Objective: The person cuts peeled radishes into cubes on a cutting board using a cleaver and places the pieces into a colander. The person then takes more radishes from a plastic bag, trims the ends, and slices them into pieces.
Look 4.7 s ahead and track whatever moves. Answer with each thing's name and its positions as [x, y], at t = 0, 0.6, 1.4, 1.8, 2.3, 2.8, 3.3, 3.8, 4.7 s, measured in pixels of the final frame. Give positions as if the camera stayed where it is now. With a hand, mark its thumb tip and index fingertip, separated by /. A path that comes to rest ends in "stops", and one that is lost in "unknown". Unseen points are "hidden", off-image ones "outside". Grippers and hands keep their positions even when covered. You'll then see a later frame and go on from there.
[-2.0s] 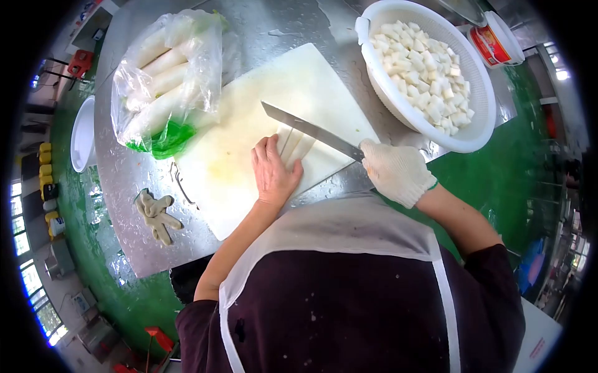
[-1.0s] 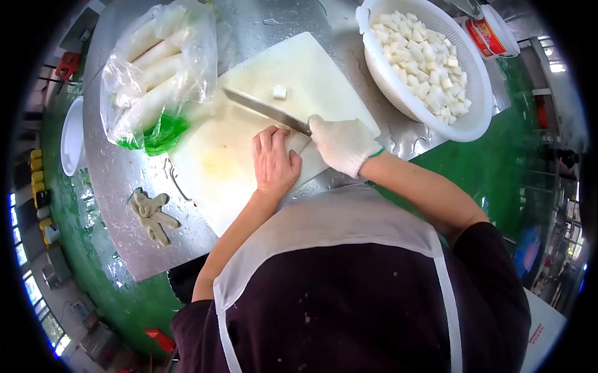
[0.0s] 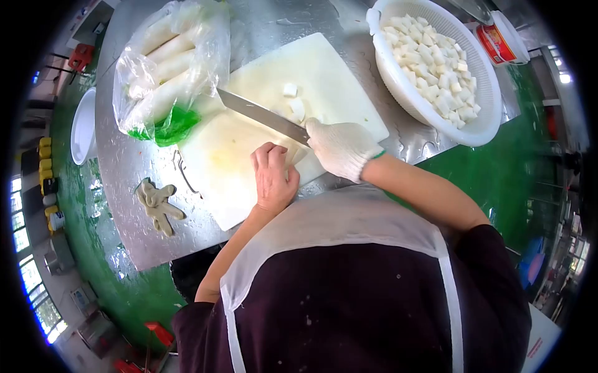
steel cleaver: [267, 117] [332, 74] [290, 80] [465, 14] [502, 88] [490, 82] stops
bunch of cut radish pieces: [293, 149] [296, 125] [299, 90] [464, 26] hidden hidden hidden hidden hidden
left hand: [289, 167]/[283, 148] [308, 152]/[277, 116] [310, 99]/[290, 75] [464, 46]/[457, 1] [266, 183]/[266, 171] [374, 67]/[374, 62] [435, 74]/[447, 52] [172, 98]/[175, 80] [186, 106]/[176, 79]
right hand: [318, 142]/[318, 135] [359, 116]/[365, 115] [316, 133]/[303, 122] [485, 73]/[486, 64] [492, 112]/[488, 106] [483, 114]/[483, 98] [483, 114]/[484, 103] [488, 110]/[492, 101] [481, 109]/[487, 97]

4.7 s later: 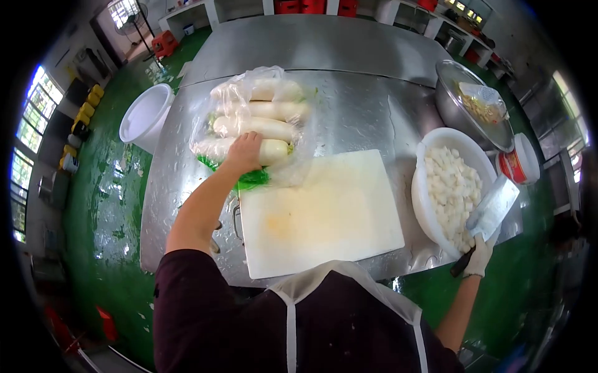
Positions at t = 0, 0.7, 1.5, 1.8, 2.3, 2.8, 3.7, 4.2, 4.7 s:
steel cleaver: [492, 211] [489, 204] [375, 211] [363, 203] [383, 206] [382, 205] [397, 207] [364, 216] [389, 194]
whole white radish: [245, 151] [196, 104] [323, 225] [322, 227] [278, 194] [288, 212] [317, 231] [316, 234] [296, 219]
left hand: [261, 166]/[263, 141] [191, 109]/[184, 82] [347, 239]/[333, 214] [345, 237]/[334, 214] [257, 176]/[246, 158] [297, 216]/[287, 189] [326, 249]/[323, 208] [331, 249]/[325, 209] [315, 226]/[305, 191]
right hand: [478, 232]/[486, 222] [464, 242]/[478, 222] [393, 253]/[398, 248] [380, 233]/[384, 230] [400, 234]/[404, 230] [398, 239]/[403, 232] [405, 243]/[408, 241] [394, 253]/[397, 248] [398, 238]/[405, 232]

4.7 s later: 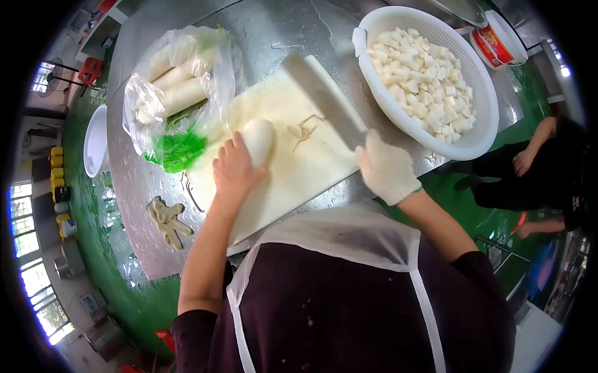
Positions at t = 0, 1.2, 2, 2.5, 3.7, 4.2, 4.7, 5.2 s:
steel cleaver: [327, 101] [334, 112] [262, 130] [275, 147] [277, 162] [262, 157] [268, 145] [273, 164]
whole white radish: [243, 168] [238, 181] [274, 144] [267, 151] hidden hidden hidden hidden
left hand: [261, 169]/[236, 136] [168, 279]/[157, 279] [271, 199]/[234, 180] [256, 199]/[234, 174] [266, 176]/[267, 162] [269, 179]/[268, 165] [262, 170]/[261, 165] [266, 172]/[262, 165]
right hand: [359, 151]/[367, 141] [367, 139]/[371, 126] [327, 162]/[328, 151] [323, 164]/[331, 159] [341, 193]/[337, 181] [307, 177]/[311, 169] [322, 176]/[327, 168] [325, 196]/[334, 184]

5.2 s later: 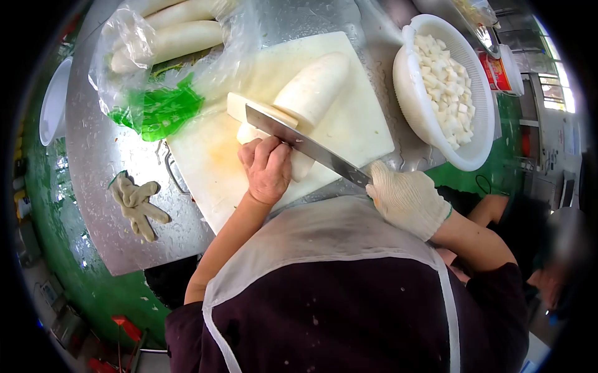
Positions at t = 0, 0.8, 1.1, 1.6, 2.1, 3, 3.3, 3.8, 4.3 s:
steel cleaver: [306, 145] [269, 139] [273, 133] [255, 128] [289, 120] [295, 152] [289, 148] [248, 142] [255, 142]
thick radish half: [276, 149] [267, 145] [274, 145] [267, 148] [270, 152] [270, 149] [268, 150] [258, 159] [259, 162]
left hand: [285, 152]/[287, 144] [271, 154]/[275, 144] [277, 154]/[283, 146] [270, 167]/[274, 154] [271, 158]/[274, 149] [272, 156]/[274, 149] [271, 156]/[271, 149] [259, 169]/[263, 158] [260, 157]/[261, 149]
right hand: [369, 192]/[380, 181] [324, 178]/[327, 165] [331, 180]/[336, 170] [310, 179]/[316, 169] [354, 177]/[356, 161] [367, 204]/[372, 196] [353, 198]/[359, 191] [300, 185]/[310, 174] [311, 182]/[321, 170]

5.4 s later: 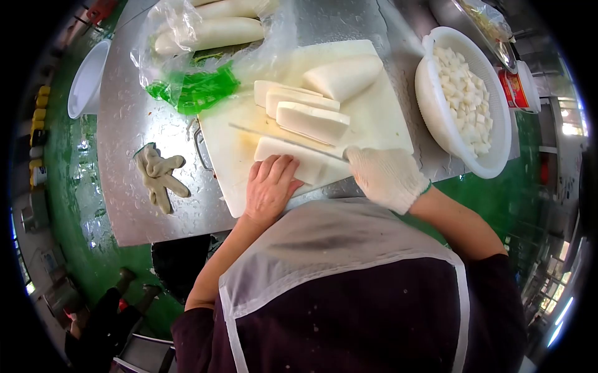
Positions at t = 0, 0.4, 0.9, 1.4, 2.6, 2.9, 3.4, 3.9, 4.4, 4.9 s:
steel cleaver: [290, 143] [292, 157] [275, 140] [254, 148] [407, 95] [397, 117] [398, 120] [402, 125] [388, 123] [370, 134]
thick radish half: [290, 159] [289, 159] [288, 163] [285, 169] [334, 137] [345, 131] [346, 141] [350, 144] [354, 143] [350, 146]
left hand: [298, 183]/[296, 161] [293, 178]/[296, 161] [287, 183]/[292, 168] [291, 183]/[296, 171] [339, 125]/[327, 93] [348, 145]/[338, 113] [345, 159]/[337, 128] [350, 161]/[344, 133] [348, 163]/[339, 138] [342, 163]/[337, 139]
right hand: [358, 167]/[362, 164] [356, 177]/[364, 174] [333, 171]/[345, 168] [306, 171]/[315, 166] [393, 137]/[394, 117] [396, 138]/[395, 117] [401, 140]/[400, 119] [434, 165]/[435, 159] [428, 167]/[430, 164] [414, 162]/[416, 157]

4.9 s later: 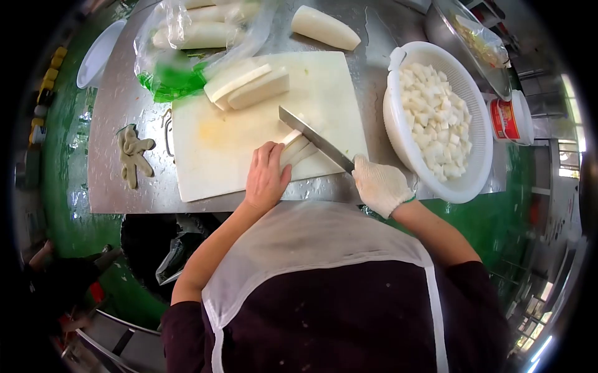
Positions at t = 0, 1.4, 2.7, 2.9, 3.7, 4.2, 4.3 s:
steel cleaver: [316, 139] [360, 135] [363, 153] [357, 145] stops
thick radish half: [293, 149] [307, 139] [308, 140] hidden hidden hidden hidden
left hand: [286, 166]/[281, 141] [306, 160]/[300, 123] [391, 110]/[407, 97] [316, 147]/[324, 121] [321, 156]/[328, 128] stops
right hand: [360, 173]/[363, 168] [373, 174]/[374, 174] [363, 181]/[366, 181] [362, 182]/[362, 177] stops

